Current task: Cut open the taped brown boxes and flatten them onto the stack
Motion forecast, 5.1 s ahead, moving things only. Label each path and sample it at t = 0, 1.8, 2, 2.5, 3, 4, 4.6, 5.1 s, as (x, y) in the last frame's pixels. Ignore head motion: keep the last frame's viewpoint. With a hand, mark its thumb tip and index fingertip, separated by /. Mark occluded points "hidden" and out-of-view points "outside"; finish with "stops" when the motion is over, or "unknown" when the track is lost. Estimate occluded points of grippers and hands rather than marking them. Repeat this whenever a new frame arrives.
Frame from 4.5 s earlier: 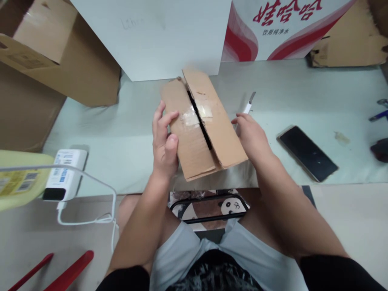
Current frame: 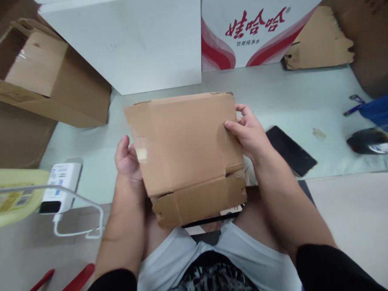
brown cardboard box: (189, 155) (387, 22) (375, 5) (324, 44) stops
brown cardboard box: (55, 77) (55, 77) (55, 77) (55, 77) (55, 77) (176, 146) (181, 116) (197, 115)
right hand: (222, 124)/(229, 110) (377, 76)/outside (368, 41)/(385, 27) (267, 108)/(266, 111) (143, 124)/(141, 125) (195, 166)/(206, 184) (247, 137)/(238, 159) (239, 134)/(231, 130)

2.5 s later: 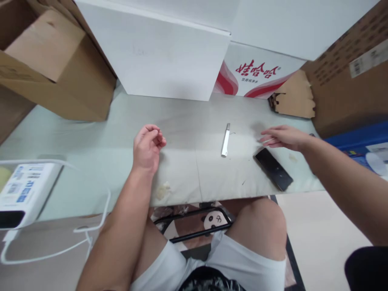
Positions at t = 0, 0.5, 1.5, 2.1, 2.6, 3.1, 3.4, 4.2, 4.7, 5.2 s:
brown cardboard box: (59, 65) (59, 65) (181, 154) (194, 127) (202, 128) (200, 127) (204, 134) (202, 127) (197, 141) (196, 140)
left hand: (159, 132)/(156, 131) (84, 130)/(88, 144) (139, 131)/(144, 126) unknown
right hand: (263, 133)/(262, 135) (163, 129)/(160, 130) (239, 175)/(241, 192) (273, 156)/(260, 172) (255, 152)/(246, 148) (283, 144)/(282, 133) (279, 147)/(252, 148) (283, 162)/(259, 140) (253, 166)/(239, 168) (253, 148)/(241, 147)

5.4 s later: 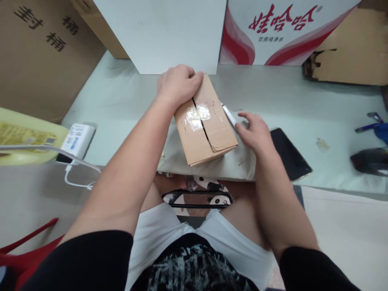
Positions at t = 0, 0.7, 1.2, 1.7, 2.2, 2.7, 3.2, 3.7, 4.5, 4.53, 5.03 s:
silver utility knife: (230, 117) (247, 111) (260, 102) (240, 119) (226, 126) (224, 130) (222, 128) (222, 130) (223, 132) (223, 132) (228, 133)
left hand: (202, 74)/(194, 91) (197, 81)/(199, 81) (201, 85)/(204, 78) (203, 80)/(200, 85) (205, 79)/(199, 85) (205, 80)/(200, 84) (206, 80)/(203, 83) (204, 80)/(199, 85) stops
right hand: (237, 124)/(237, 114) (252, 118)/(248, 107) (272, 96)/(265, 95) (247, 115)/(239, 117) (223, 124)/(216, 127) (220, 129)/(215, 134) (218, 126)/(212, 131) (217, 128)/(212, 132) (218, 129)/(212, 134) (218, 129)/(212, 134) (224, 129)/(213, 121)

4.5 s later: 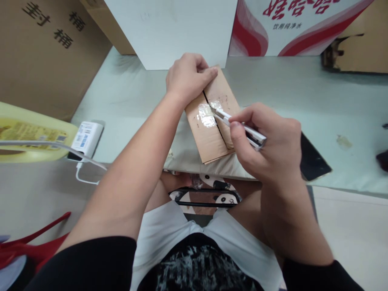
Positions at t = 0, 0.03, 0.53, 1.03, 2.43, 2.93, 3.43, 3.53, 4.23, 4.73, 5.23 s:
silver utility knife: (239, 128) (239, 128) (245, 128) (240, 128) (322, 105) (251, 114) hidden hidden hidden hidden hidden
left hand: (214, 72)/(209, 78) (214, 72)/(209, 78) (215, 72)/(210, 78) (215, 71)/(210, 77) (201, 80)/(213, 66) (206, 79)/(221, 67) (205, 78)/(218, 66) (203, 78)/(216, 68) (204, 72)/(211, 68) (203, 69)/(210, 68) (203, 60)/(208, 65)
right hand: (235, 124)/(227, 129) (235, 124)/(227, 129) (243, 124)/(229, 115) (236, 127)/(224, 121) (324, 99)/(298, 87) (243, 128)/(244, 114) (230, 142)/(228, 109) (223, 155)/(219, 118) (226, 149)/(224, 124) (232, 136)/(233, 142) (244, 133)/(234, 140)

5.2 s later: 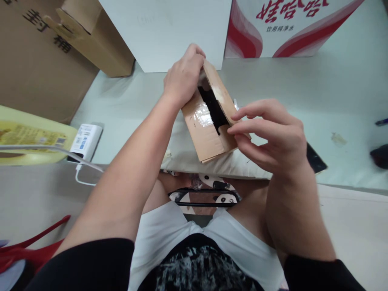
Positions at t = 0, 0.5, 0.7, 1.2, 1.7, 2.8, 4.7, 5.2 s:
brown cardboard box: (211, 113) (219, 111) (218, 111) (217, 111) (208, 137) (209, 146) (182, 97) (183, 85)
left hand: (199, 62)/(204, 67) (203, 66)/(204, 70) (204, 82)/(208, 74) (175, 84)/(175, 69) (146, 179)/(159, 156) (194, 160)/(153, 110) (134, 129)/(133, 127) (144, 131)/(146, 134)
right hand: (238, 132)/(229, 139) (260, 114)/(255, 124) (260, 116)/(260, 126) (261, 110)/(253, 101) (250, 120)/(233, 117) (239, 130)/(233, 111) (252, 102)/(244, 112) (263, 110)/(246, 96)

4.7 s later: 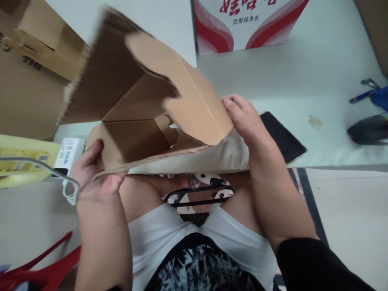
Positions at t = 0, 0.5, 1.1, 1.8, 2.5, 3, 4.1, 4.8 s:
brown cardboard box: (149, 101) (145, 89) (185, 115) (174, 117) (179, 121) (175, 117) (174, 131) (177, 132)
left hand: (104, 139)/(106, 136) (120, 139)/(123, 142) (139, 147)/(138, 139) (141, 149)/(118, 129) (145, 149)/(123, 132) (141, 144)/(111, 132) (141, 151)/(126, 131) (184, 182)/(187, 158)
right hand: (219, 98)/(217, 107) (219, 105)/(212, 92) (217, 102)/(214, 104) (201, 158)/(187, 112) (201, 168)/(190, 147) (188, 150)/(187, 147) (204, 130)/(195, 123) (205, 139)/(206, 125)

